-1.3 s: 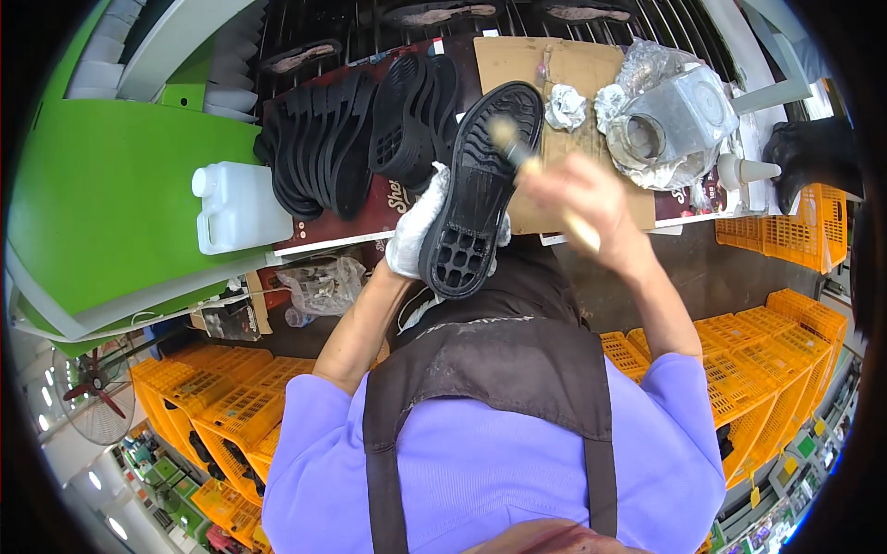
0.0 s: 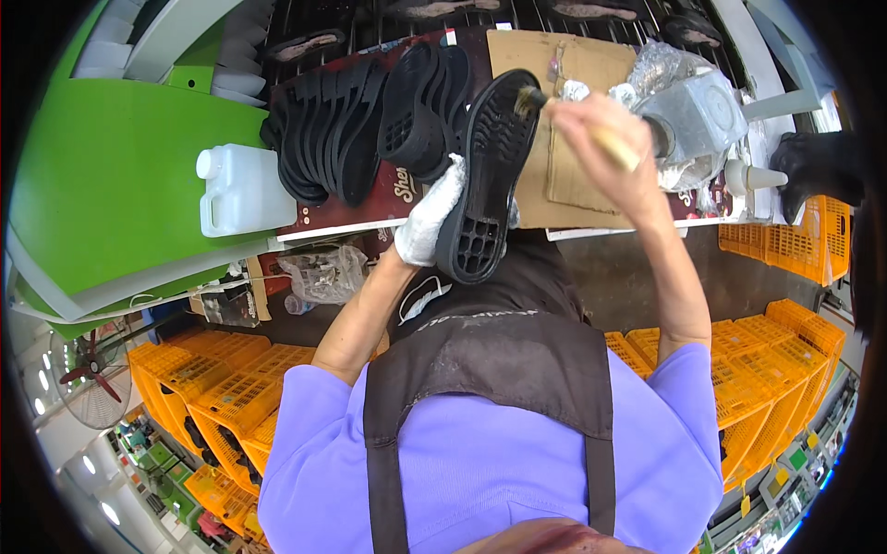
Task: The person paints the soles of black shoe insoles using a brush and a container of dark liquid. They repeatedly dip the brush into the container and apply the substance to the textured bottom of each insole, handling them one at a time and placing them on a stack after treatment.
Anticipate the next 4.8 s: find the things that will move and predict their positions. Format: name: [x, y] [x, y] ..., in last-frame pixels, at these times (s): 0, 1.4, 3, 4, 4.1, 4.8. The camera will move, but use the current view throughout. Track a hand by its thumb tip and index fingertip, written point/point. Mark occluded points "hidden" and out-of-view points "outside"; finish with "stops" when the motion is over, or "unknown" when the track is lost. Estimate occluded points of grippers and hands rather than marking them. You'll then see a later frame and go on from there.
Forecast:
wooden-handled paintbrush: [568, 116] [632, 188] [677, 167] [707, 171] [708, 174] [635, 154]
black rubber shoe sole: [406, 108] [421, 88] [499, 134] [474, 110] [479, 110] [502, 137]
left hand: [453, 166]/[504, 176] [443, 110]/[396, 93] [439, 115]/[532, 128] [547, 150]/[503, 76] [551, 142]/[509, 68] [548, 134]/[540, 90]
right hand: [557, 130]/[549, 115] [630, 201]/[625, 188] [671, 156]/[672, 158] [713, 172]/[709, 165] [716, 177]/[711, 165] [608, 194]/[637, 147]

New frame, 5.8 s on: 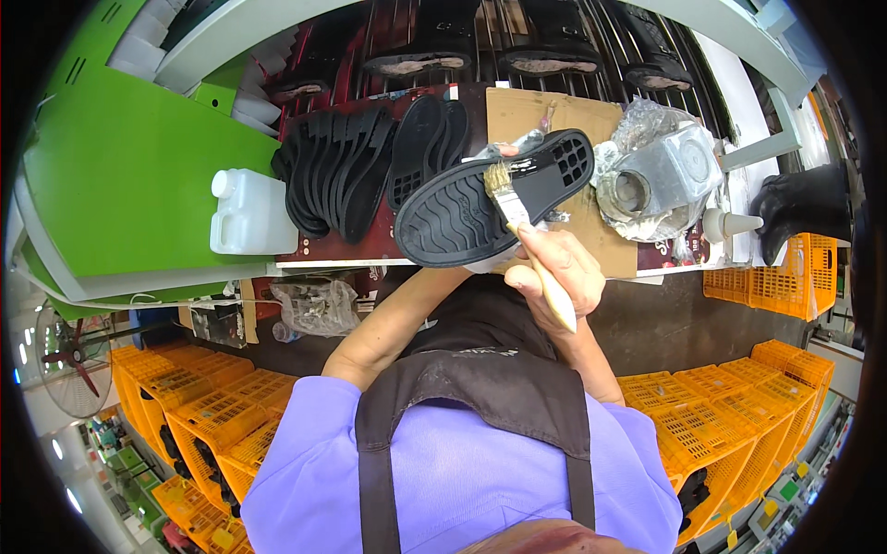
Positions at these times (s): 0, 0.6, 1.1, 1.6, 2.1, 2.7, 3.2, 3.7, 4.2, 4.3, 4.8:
wooden-handled paintbrush: [524, 235] [495, 248] [491, 249] [524, 232] [557, 188] [530, 216] [511, 249] [501, 269] [509, 273] [510, 273] [523, 274]
black rubber shoe sole: [492, 199] [508, 203] [517, 211] [521, 245] [515, 242] [492, 239] [480, 222] [466, 202] [497, 219] [504, 225] [517, 254]
left hand: [495, 188]/[511, 154] [505, 185]/[529, 171] [530, 247]/[538, 236] [525, 306]/[544, 277] [494, 280]/[525, 253] [461, 235]/[510, 244] [433, 196]/[493, 207] [422, 174]/[485, 179] [465, 179]/[509, 189] [476, 183]/[516, 194] [509, 223]/[536, 250]
right hand: [495, 276]/[524, 226] [475, 296]/[496, 237] [478, 297]/[488, 238] [515, 270]/[518, 227] [553, 211]/[556, 179] [523, 243]/[525, 209] [506, 278]/[504, 244] [503, 309]/[494, 265] [531, 319]/[507, 272] [535, 319]/[509, 272] [555, 299]/[523, 277]

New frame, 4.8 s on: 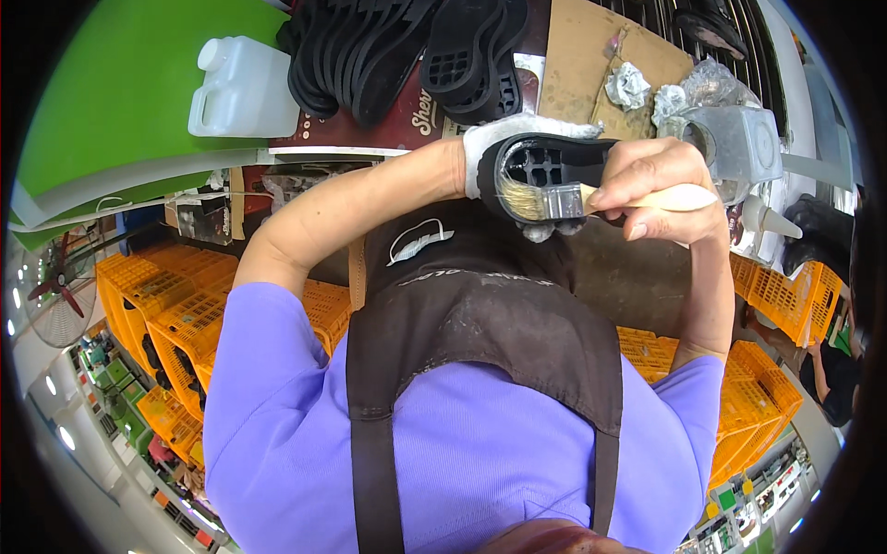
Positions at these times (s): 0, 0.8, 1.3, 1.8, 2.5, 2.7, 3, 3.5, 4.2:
wooden-handled paintbrush: [599, 199] [674, 189] [641, 172] [670, 148] [661, 140] [585, 213] [663, 124] [606, 172] [583, 154]
black rubber shoe sole: [575, 172] [554, 160] [563, 165] [567, 164] [564, 143] [551, 128] [556, 146] [552, 127] [538, 126]
left hand: [572, 134]/[599, 174] [547, 105]/[586, 162] [544, 98]/[594, 169] [550, 109]/[591, 149] [534, 107]/[577, 135] [511, 88]/[565, 120] [521, 103]/[578, 149] [522, 105]/[561, 132] [492, 88]/[550, 117]
right hand: [631, 240]/[598, 203] [692, 217]/[675, 194] [642, 201]/[636, 184] [667, 158]/[668, 140] [649, 158]/[651, 144] [580, 245]/[580, 223] [660, 137]/[660, 117] [615, 164]/[600, 168] [587, 190]/[576, 167]

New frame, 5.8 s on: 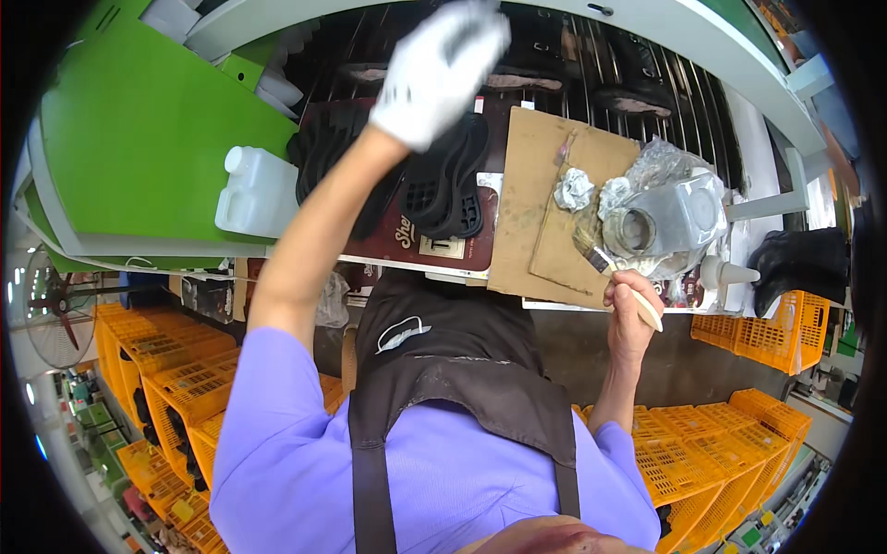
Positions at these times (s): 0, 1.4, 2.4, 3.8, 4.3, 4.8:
wooden-handled paintbrush: [614, 276] [660, 259] [662, 265] [538, 262] [508, 265] [497, 271]
black rubber shoe sole: [434, 169] [484, 196] [471, 192] [491, 223] [499, 228] [515, 235]
left hand: [491, 37]/[490, 14] [445, 175]/[499, 182] [528, 236]/[502, 157] [528, 237]/[521, 186] [512, 216]/[532, 197] [522, 273]/[537, 263]
right hand: [620, 286]/[615, 274] [662, 249]/[658, 253] [671, 269]/[667, 258] [502, 284]/[537, 251] [479, 291]/[510, 256] [470, 295]/[496, 259]

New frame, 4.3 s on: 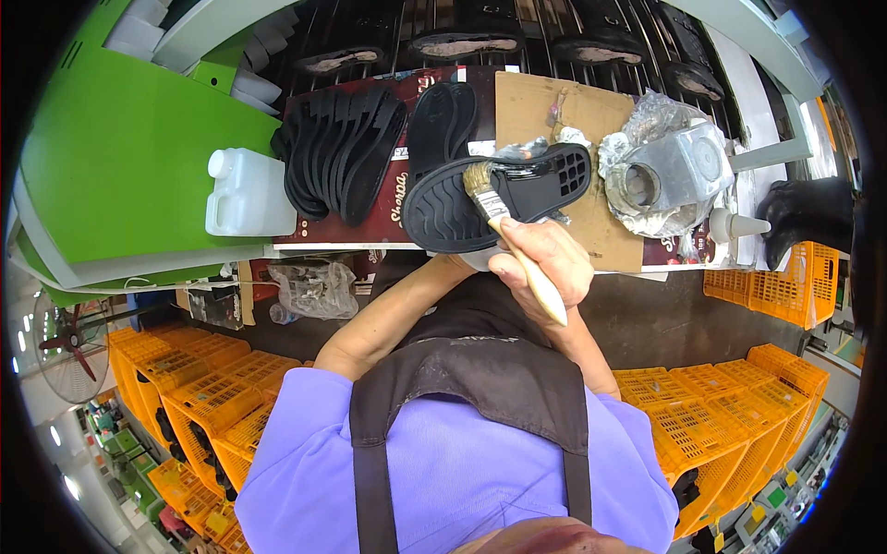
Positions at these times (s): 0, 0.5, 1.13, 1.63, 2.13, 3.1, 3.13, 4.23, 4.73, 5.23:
wooden-handled paintbrush: [507, 233] [496, 240] [517, 229] [554, 188] [551, 192] [509, 240] [508, 240] [519, 272] [530, 270] [586, 259]
black rubber shoe sole: [496, 197] [514, 202] [511, 226] [520, 233] [505, 225] [483, 186] [482, 185] [505, 251] [507, 271] [489, 255]
left hand: [509, 182]/[528, 161] [526, 241]/[540, 230] [527, 284]/[536, 267] [510, 298]/[526, 275] [483, 243]/[511, 240] [439, 165]/[489, 166] [440, 162]/[491, 164] [487, 226]/[517, 244] [503, 229]/[520, 265] [482, 214]/[491, 270]
right hand: [480, 263]/[508, 223] [471, 269]/[494, 228] [504, 254]/[514, 220] [543, 199]/[554, 176] [540, 203]/[546, 182] [498, 261]/[504, 237] [497, 263]/[503, 239] [538, 299]/[518, 274] [556, 284]/[534, 278] [596, 275]/[582, 268]

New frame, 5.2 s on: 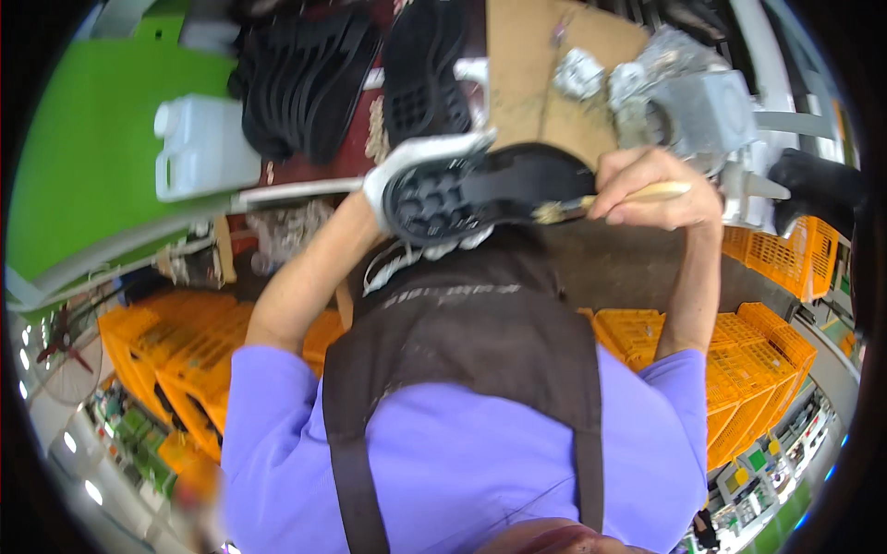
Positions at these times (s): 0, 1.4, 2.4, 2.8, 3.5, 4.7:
wooden-handled paintbrush: [604, 202] [627, 130] [579, 176] [591, 104] [539, 139] [511, 156]
black rubber shoe sole: [488, 191] [511, 155] [499, 123] [496, 124] [484, 131] [464, 113]
left hand: [478, 141]/[490, 209] [473, 114]/[534, 145] [494, 143]/[495, 94] [465, 127]/[501, 107] [429, 114]/[487, 124] [427, 116]/[469, 105]
right hand: [615, 223]/[600, 213] [625, 146]/[622, 127] [573, 155]/[570, 178] [577, 133]/[579, 111] [539, 166]/[531, 140] [507, 177]/[505, 157]

